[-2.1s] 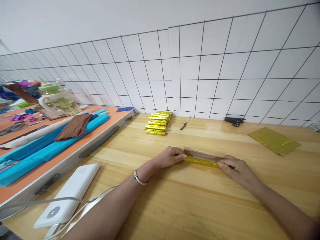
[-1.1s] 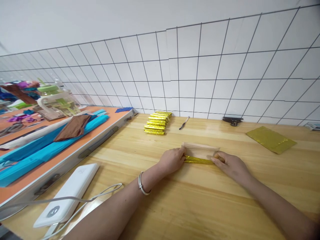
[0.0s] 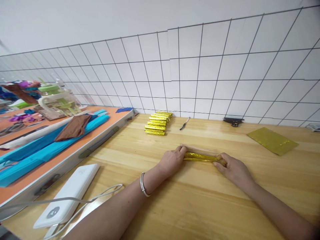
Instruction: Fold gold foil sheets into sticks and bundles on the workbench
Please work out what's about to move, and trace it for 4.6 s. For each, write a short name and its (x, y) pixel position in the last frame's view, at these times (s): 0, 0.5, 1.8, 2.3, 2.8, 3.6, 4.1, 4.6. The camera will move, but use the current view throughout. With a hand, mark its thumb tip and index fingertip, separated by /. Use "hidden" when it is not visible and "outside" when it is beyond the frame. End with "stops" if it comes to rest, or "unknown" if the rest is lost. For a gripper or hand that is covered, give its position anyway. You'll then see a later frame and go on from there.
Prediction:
folded gold foil sheet: (201, 156) (200, 156) (204, 156) (201, 163) (200, 163) (199, 166) (190, 170) (192, 172)
left hand: (181, 155)/(183, 154) (181, 154)/(183, 149) (203, 179)/(203, 164) (203, 184)/(206, 168) (203, 184)/(209, 174) (193, 172)/(194, 156) (185, 194)/(187, 173) (183, 197)/(188, 173)
right hand: (217, 163)/(219, 162) (217, 162)/(219, 165) (212, 165)/(215, 147) (215, 170)/(206, 158) (209, 175)/(202, 166) (211, 181)/(201, 168) (215, 180)/(198, 169) (209, 188)/(198, 175)

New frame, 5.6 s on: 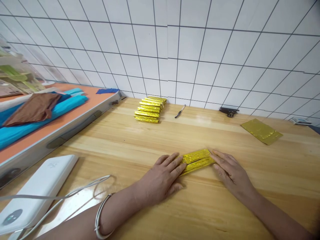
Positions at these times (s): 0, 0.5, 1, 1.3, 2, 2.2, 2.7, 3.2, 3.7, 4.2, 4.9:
folded gold foil sheet: (194, 162) (193, 162) (193, 162) (193, 163) (193, 161) (193, 157) (195, 152) (195, 153) (195, 157) (195, 158) (194, 163)
left hand: (182, 187)/(188, 166) (182, 189)/(187, 167) (183, 200)/(189, 168) unknown
right hand: (217, 167)/(209, 154) (215, 167)/(208, 159) (212, 170)/(208, 158) (211, 174)/(207, 158) (205, 184)/(199, 166) (205, 179)/(199, 161) (203, 174)/(198, 157) (204, 173)/(198, 160) (211, 170)/(202, 163) (205, 158)/(196, 153) (204, 159)/(196, 158)

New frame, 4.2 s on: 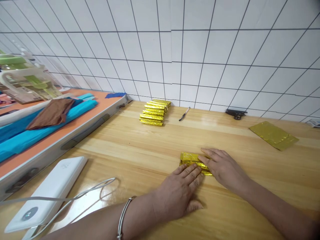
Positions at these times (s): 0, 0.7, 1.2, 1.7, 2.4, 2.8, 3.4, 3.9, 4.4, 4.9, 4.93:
folded gold foil sheet: (199, 163) (198, 169) (197, 170) (198, 169) (200, 169) (200, 168) (200, 166) stops
left hand: (206, 209)/(206, 176) (199, 198)/(209, 189) (187, 165)/(188, 161) (191, 173)/(197, 167) (186, 169)/(194, 165) (192, 178)/(194, 165) (192, 178)/(197, 168) (188, 171)/(194, 165) (199, 201)/(193, 164) stops
right hand: (210, 164)/(200, 158) (208, 165)/(200, 163) (209, 169)/(203, 167) (202, 197)/(196, 179) (202, 198)/(197, 178) (202, 197)/(197, 178) (205, 191)/(199, 174) (215, 176)/(210, 168) (218, 176)/(212, 167) (193, 187)/(191, 161) (191, 188)/(190, 161)

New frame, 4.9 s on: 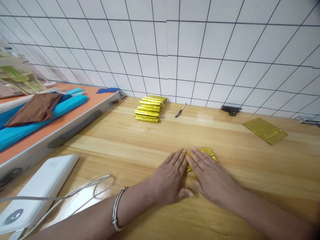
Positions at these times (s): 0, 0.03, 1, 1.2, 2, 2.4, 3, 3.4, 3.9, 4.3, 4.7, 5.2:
left hand: (195, 197)/(191, 158) (195, 197)/(192, 158) (188, 209)/(194, 171) (190, 209)/(196, 172) (189, 209)/(194, 171) (189, 208)/(190, 165) unknown
right hand: (190, 181)/(188, 157) (188, 183)/(187, 157) (199, 177)/(196, 155) (200, 173)/(196, 153) (202, 170)/(197, 154) (203, 169)/(198, 152) (204, 165)/(200, 153) (205, 165)/(200, 152) (199, 181)/(194, 162) (197, 186)/(196, 164) (197, 184)/(195, 166) (198, 182)/(195, 166)

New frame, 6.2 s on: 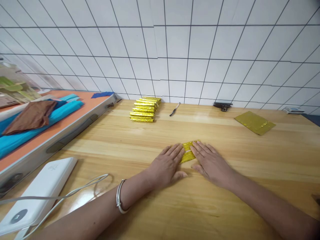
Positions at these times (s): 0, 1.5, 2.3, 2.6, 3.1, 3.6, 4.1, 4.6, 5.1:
folded gold foil sheet: (187, 152) (190, 157) stops
left hand: (188, 176)/(186, 151) (189, 191)/(195, 168) (190, 200)/(196, 172) (186, 199)/(195, 172) unknown
right hand: (193, 165)/(191, 147) (191, 143)/(186, 136) (192, 138)/(190, 132) (192, 138)/(190, 133) (192, 145)/(190, 135) (199, 170)/(198, 151) (196, 175)/(189, 158) (193, 159)/(190, 145) (192, 160)/(190, 145)

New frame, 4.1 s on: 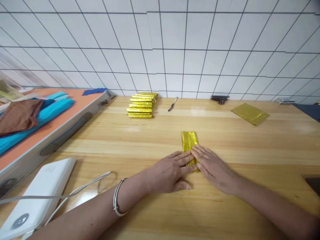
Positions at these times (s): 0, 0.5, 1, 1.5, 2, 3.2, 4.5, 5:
left hand: (192, 191)/(200, 166) (191, 189)/(198, 166) (191, 190)/(198, 171) (188, 191)/(197, 167) (189, 190)/(195, 157) (191, 162)/(193, 140) (189, 169)/(189, 137) (186, 167)/(187, 137)
right hand: (199, 166)/(191, 150) (195, 151)/(191, 138) stops

